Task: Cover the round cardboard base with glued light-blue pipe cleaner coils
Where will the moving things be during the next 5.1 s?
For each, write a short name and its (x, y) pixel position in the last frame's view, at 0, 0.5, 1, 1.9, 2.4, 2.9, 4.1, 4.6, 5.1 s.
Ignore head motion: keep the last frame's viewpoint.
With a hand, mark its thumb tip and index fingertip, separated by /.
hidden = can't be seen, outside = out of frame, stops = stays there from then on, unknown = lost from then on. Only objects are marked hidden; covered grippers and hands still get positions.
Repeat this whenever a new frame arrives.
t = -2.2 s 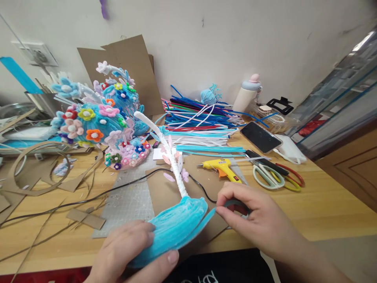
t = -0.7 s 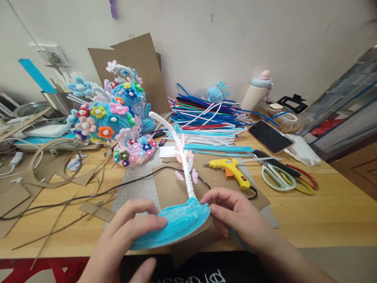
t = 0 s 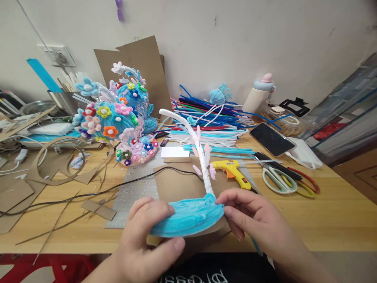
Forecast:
round cardboard base with blue coils and white flowered stem: (188, 218) (187, 219) (188, 220) (185, 221) (184, 222) (186, 220) (195, 213) (192, 217) (191, 220)
light-blue pipe cleaner: (223, 209) (221, 210) (221, 213) (220, 212) (221, 211) (221, 210) (224, 205) (220, 217) (218, 212)
left hand: (166, 229)/(176, 227) (171, 238)/(182, 240) (190, 242)/(175, 218) (152, 238)/(160, 217) (156, 243)/(161, 240) (152, 238)/(160, 232) (175, 228)/(189, 228) (170, 235)/(182, 237) (168, 238)/(181, 244)
right hand: (219, 207)/(216, 207) (216, 207)/(213, 207) (217, 211)/(214, 211) (216, 209)/(214, 211) (216, 207)/(214, 209) (217, 206)/(215, 208) (220, 207)/(214, 204) (226, 215)/(226, 224) (219, 207)/(222, 216)

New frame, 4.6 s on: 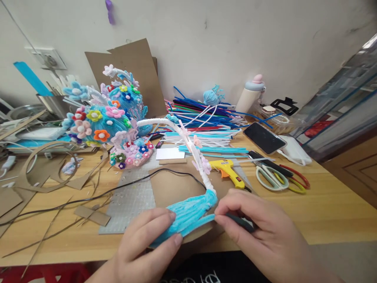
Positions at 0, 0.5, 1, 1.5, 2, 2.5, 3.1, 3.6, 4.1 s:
light-blue pipe cleaner: (212, 217) (210, 212) (218, 220) (216, 218) (217, 214) (218, 207) (217, 210) (214, 218) (214, 218)
left hand: (163, 238)/(175, 239) (161, 241)/(174, 247) (157, 237)/(163, 256) (163, 246)/(169, 230) (156, 237)/(172, 231) (159, 229)/(166, 229) (163, 235)/(170, 234) (178, 237)/(189, 236) (174, 242)/(186, 243)
right hand: (218, 215)/(217, 224) (211, 208)/(215, 216) (219, 219)/(212, 217) (219, 219)/(209, 216) (218, 215)/(209, 212) (219, 207)/(212, 205) (218, 211)/(210, 211) (216, 220)/(204, 215) (216, 221)/(205, 216)

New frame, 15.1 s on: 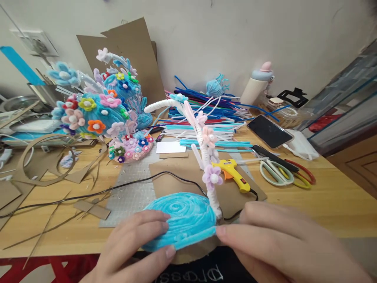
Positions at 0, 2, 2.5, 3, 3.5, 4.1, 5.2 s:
round cardboard base with blue coils and white flowered stem: (181, 222) (176, 225) (169, 223) (170, 221) (181, 218) (177, 218) (179, 221)
light-blue pipe cleaner: (212, 230) (217, 229) (212, 223) (211, 218) (220, 215) (215, 222) (215, 227)
right hand: (235, 240)/(217, 242) (236, 233)/(216, 242) (217, 231)/(207, 232) (214, 223)/(206, 227) (229, 219)/(217, 223) (226, 224)/(211, 228) (219, 231)/(206, 233)

